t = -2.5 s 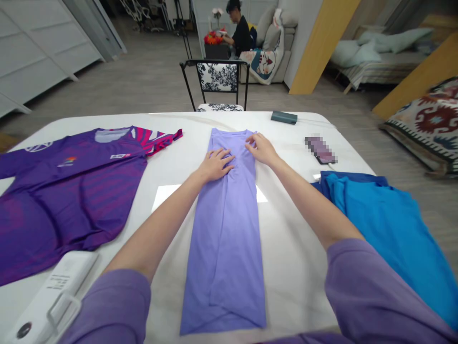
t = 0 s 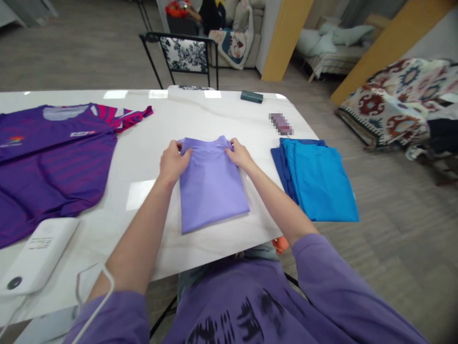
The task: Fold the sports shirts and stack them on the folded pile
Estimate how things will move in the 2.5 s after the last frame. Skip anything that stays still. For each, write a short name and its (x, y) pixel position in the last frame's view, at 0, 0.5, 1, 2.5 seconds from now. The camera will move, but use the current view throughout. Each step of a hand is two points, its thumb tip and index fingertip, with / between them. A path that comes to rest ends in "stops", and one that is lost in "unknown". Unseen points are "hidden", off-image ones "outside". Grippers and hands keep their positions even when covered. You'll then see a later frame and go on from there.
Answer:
lavender sports shirt: (211, 183) (329, 100) (365, 187) hidden
dark purple and pink jersey: (47, 162) (47, 162) (47, 162) (62, 176)
right hand: (225, 149)/(228, 146) outside/(439, 82) (403, 142)/(406, 132) (112, 127)/(116, 123)

